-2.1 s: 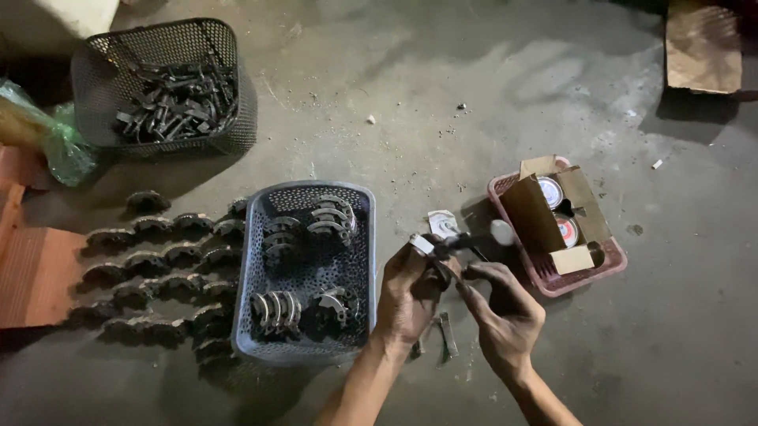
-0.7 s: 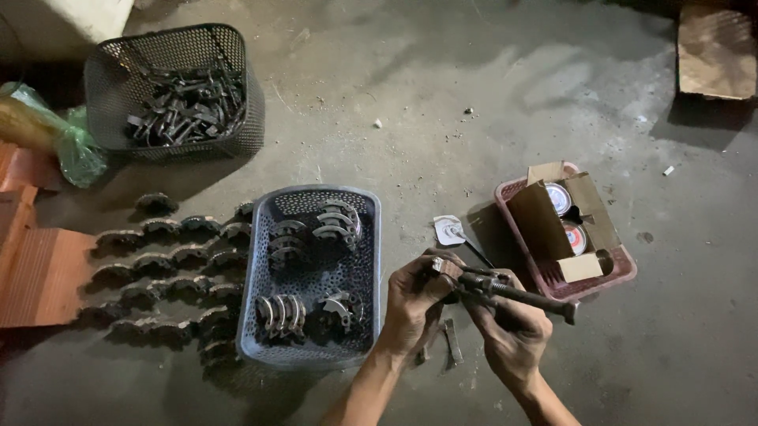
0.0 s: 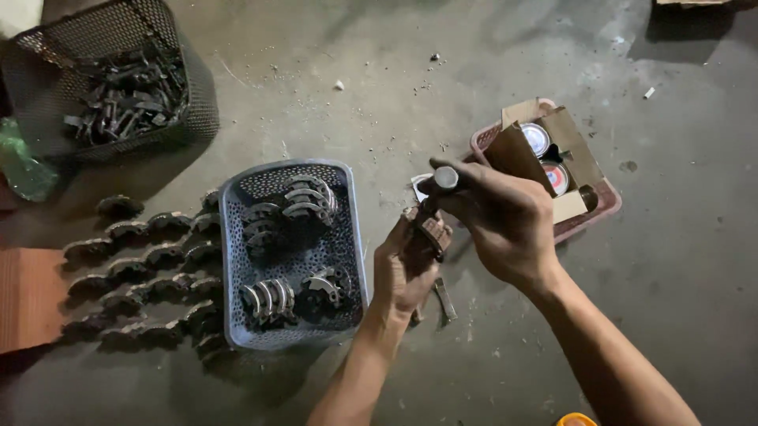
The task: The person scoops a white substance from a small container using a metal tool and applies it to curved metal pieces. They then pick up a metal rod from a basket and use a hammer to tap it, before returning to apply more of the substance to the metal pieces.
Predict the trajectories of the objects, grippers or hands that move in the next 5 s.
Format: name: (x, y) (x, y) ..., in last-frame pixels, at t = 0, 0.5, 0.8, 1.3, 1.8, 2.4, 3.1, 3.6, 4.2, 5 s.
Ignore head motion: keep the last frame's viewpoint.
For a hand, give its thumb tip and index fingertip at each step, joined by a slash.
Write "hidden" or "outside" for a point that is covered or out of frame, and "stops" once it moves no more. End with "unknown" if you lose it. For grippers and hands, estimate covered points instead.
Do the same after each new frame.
curved metal brake shoe: (431, 233) (419, 234) (401, 231) (397, 227) (404, 225) (407, 230) (414, 236) (415, 235) (418, 230) (424, 248)
metal screw clamp with hex bolt: (438, 193) (430, 198) (393, 188) (393, 186) (407, 177) (412, 178) (420, 183) (420, 185) (451, 197) (443, 209)
curved metal strip: (444, 301) (444, 301) (444, 301) (452, 266) (466, 242) (473, 233) (426, 235) (421, 231) (409, 223) (417, 238)
left hand: (417, 217)/(425, 210) (400, 223)/(414, 212) (375, 215)/(387, 203) (370, 218)/(376, 209) (377, 212)/(387, 209) (381, 219)/(388, 213) (389, 220)/(401, 212) (395, 229)/(409, 217) (407, 227)/(421, 223) (400, 226)/(403, 243)
right hand: (434, 196)/(438, 174) (419, 207)/(424, 180) (450, 226)/(447, 222) (455, 264)/(459, 254) (459, 249)/(469, 234) (479, 245)/(477, 234) (439, 266)/(445, 241) (435, 255)/(437, 234) (436, 247)/(442, 226) (430, 222)/(450, 192)

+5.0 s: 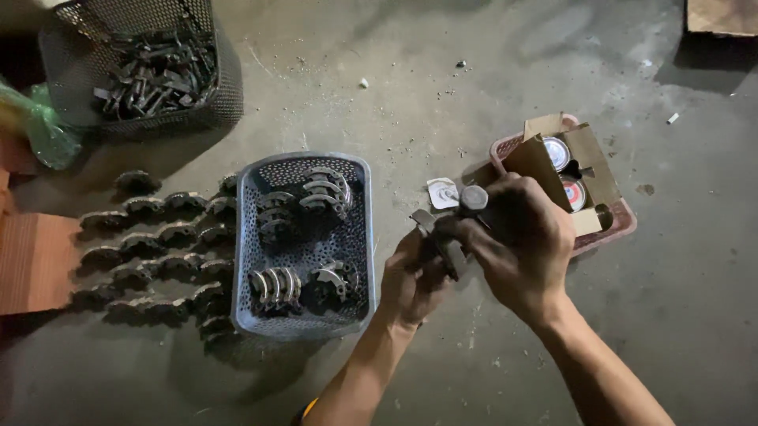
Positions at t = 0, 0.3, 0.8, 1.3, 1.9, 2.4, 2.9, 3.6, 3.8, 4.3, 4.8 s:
curved metal brake shoe: (439, 246) (432, 242) (434, 242) (422, 241) (429, 255) (448, 252) (478, 261) (500, 251) (499, 252) (478, 234) (426, 222)
metal screw clamp with hex bolt: (464, 208) (467, 217) (473, 221) (473, 230) (467, 279) (479, 275) (491, 297) (512, 282) (509, 282) (492, 275) (401, 263)
curved metal strip: (436, 234) (427, 230) (428, 231) (418, 226) hidden hidden hidden hidden hidden hidden hidden
metal screw clamp with hex bolt: (421, 307) (421, 307) (421, 307) (421, 307) (421, 307) (421, 307) (421, 307) (421, 307) (421, 307) (421, 307) (414, 277)
left hand: (417, 223)/(420, 239) (414, 231)/(434, 229) (417, 233)/(423, 231) (412, 232)/(425, 226) (457, 267)/(447, 248) (444, 285)/(443, 235) (463, 291)/(482, 240) (442, 263)/(437, 229) (448, 265)/(446, 234) (485, 247)/(481, 228) (411, 238)/(411, 218)
right hand: (452, 219)/(475, 190) (441, 229)/(461, 200) (450, 226)/(459, 221) (473, 234)/(479, 200) (494, 281)/(515, 323) (507, 292)/(509, 291) (511, 318)/(519, 345) (529, 302)/(512, 317) (526, 300)/(508, 317) (509, 286)/(490, 321) (425, 303)/(431, 300)

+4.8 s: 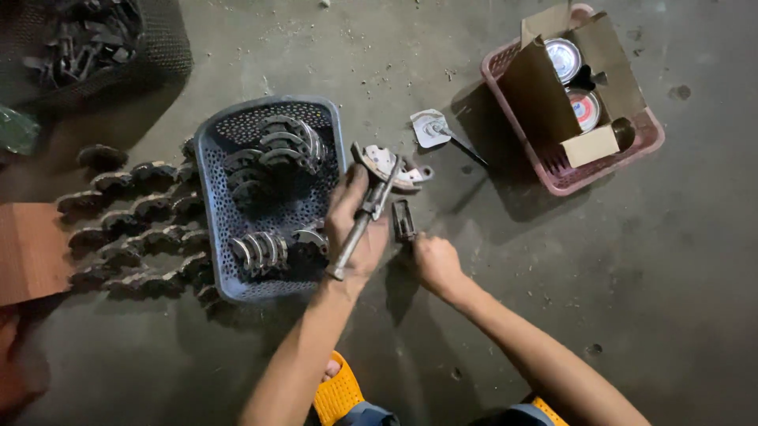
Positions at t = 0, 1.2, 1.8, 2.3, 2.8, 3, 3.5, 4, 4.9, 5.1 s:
curved metal brake shoe: (390, 168) (417, 210) (424, 225) (429, 227) (417, 209) (416, 224) (445, 241) (409, 254) (424, 239) (424, 238)
metal screw clamp with hex bolt: (366, 218) (388, 266) (393, 278) (398, 271) (426, 270) (444, 271) (452, 285) (421, 271) (461, 252) (461, 248)
metal screw clamp with hex bolt: (404, 225) (541, 302) (580, 337) (510, 272) (444, 255) (468, 271) (472, 284) (501, 269) (474, 276) (475, 280)
left hand: (375, 188)/(372, 165) (396, 215)/(418, 198) (401, 224)/(423, 207) (407, 226)/(426, 216) (431, 218)/(413, 195) (443, 267)/(423, 207) (422, 270)/(437, 210) (416, 272)/(421, 246) (453, 270)/(438, 249) (455, 269)/(439, 244)
right hand: (418, 250)/(424, 246) (517, 307)/(523, 270) (541, 321)/(547, 293) (497, 272)/(498, 250) (426, 278)/(433, 274) (453, 284)/(449, 286) (457, 303)/(452, 299) (492, 257)/(499, 256) (496, 295)/(493, 287) (503, 291)/(491, 271)

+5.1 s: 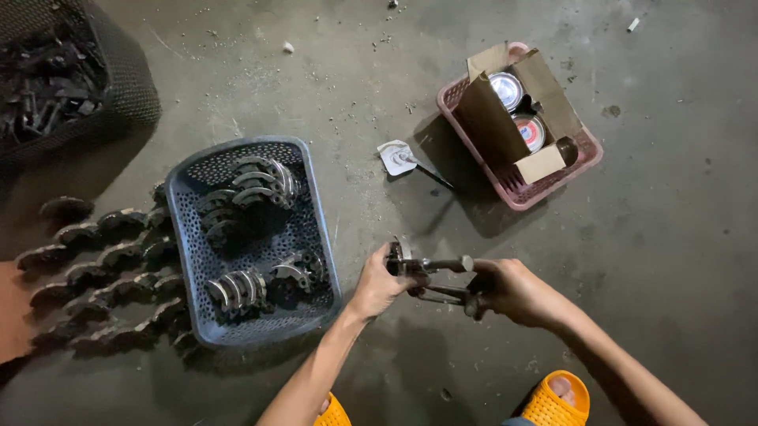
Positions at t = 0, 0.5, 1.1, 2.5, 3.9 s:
curved metal brake shoe: (398, 258) (400, 258) (394, 252) (429, 256) (414, 211)
metal screw clamp with hex bolt: (434, 265) (429, 273) (410, 265) (439, 289) (434, 248)
metal screw clamp with hex bolt: (449, 295) (452, 296) (505, 282) (485, 333) (455, 281)
left hand: (429, 286)/(413, 263) (427, 286)/(413, 259) (408, 286)/(403, 258) (435, 292)/(437, 266) (376, 251)/(372, 232)
right hand: (476, 303)/(463, 284) (472, 320)/(469, 304) (504, 297)/(501, 284) (510, 346)/(475, 346) (450, 266)/(433, 275)

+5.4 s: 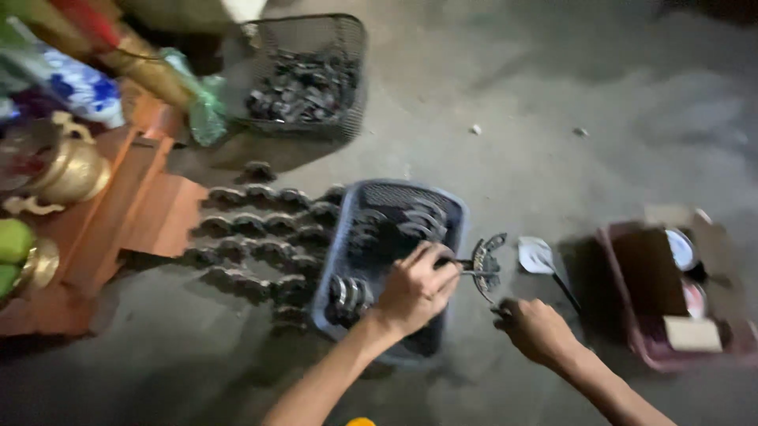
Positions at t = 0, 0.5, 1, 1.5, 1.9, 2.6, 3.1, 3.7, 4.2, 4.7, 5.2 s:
curved metal brake shoe: (487, 263) (297, 91) hidden hidden hidden hidden hidden hidden hidden hidden hidden
metal screw clamp with hex bolt: (459, 265) (282, 105) hidden hidden hidden hidden hidden hidden hidden hidden hidden
metal screw clamp with hex bolt: (502, 314) (414, 267) (324, 219) (239, 173) (229, 145) hidden hidden hidden hidden hidden hidden
small plastic sheet with white paste: (535, 254) (535, 254) (535, 254) (535, 254) (535, 254) (535, 254) (535, 254) (519, 254) (519, 278) stops
thin metal spatula with dark handle: (564, 288) (564, 288) (564, 288) (564, 288) (564, 288) (564, 288) (539, 287) (546, 313) (522, 312) (534, 316) (532, 316)
left hand: (451, 271)/(455, 267) (294, 115)/(296, 119) (307, 115)/(315, 122) (221, 149)/(239, 170) (216, 137)/(223, 144) (362, 202)/(351, 199) (508, 248)/(511, 243) (496, 267)/(489, 270) (500, 290)/(493, 293) (513, 294)/(506, 290) (509, 294)/(506, 298)

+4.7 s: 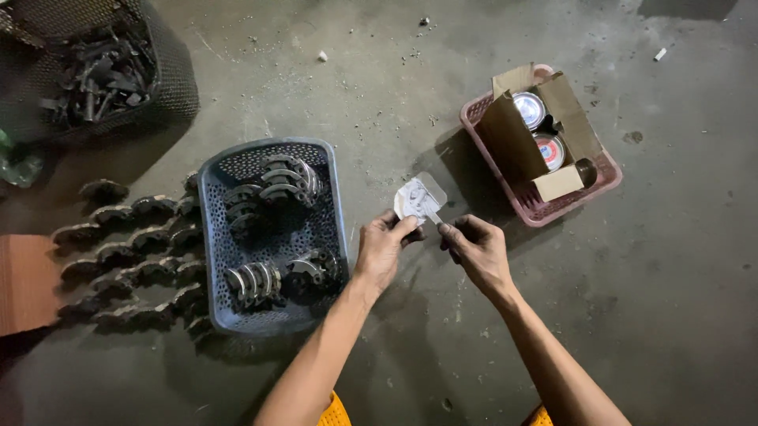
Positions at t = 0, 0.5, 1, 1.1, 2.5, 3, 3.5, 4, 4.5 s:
small plastic sheet with white paste: (419, 198) (419, 198) (403, 195) (410, 198) (397, 200) (405, 199) (417, 216) (434, 233) (440, 237)
thin metal spatula with dark handle: (445, 230) (442, 230) (462, 232) (452, 223) (457, 238) (464, 233) (470, 219) (464, 216) (488, 208)
left hand: (418, 217)/(412, 215) (416, 218)/(414, 223) (400, 212)/(396, 219) (407, 215)/(401, 220) (396, 216)/(391, 223) (395, 217)/(395, 218) (407, 225)/(407, 236) (422, 239)/(415, 257) (423, 228)/(432, 245)
right hand: (445, 227)/(446, 236) (444, 231)/(449, 245) (456, 237)/(461, 237) (447, 228)/(454, 224) (450, 242)/(455, 241) (461, 236)/(465, 231) (471, 225)/(475, 219) (444, 232)/(454, 223) (451, 235)/(465, 222)

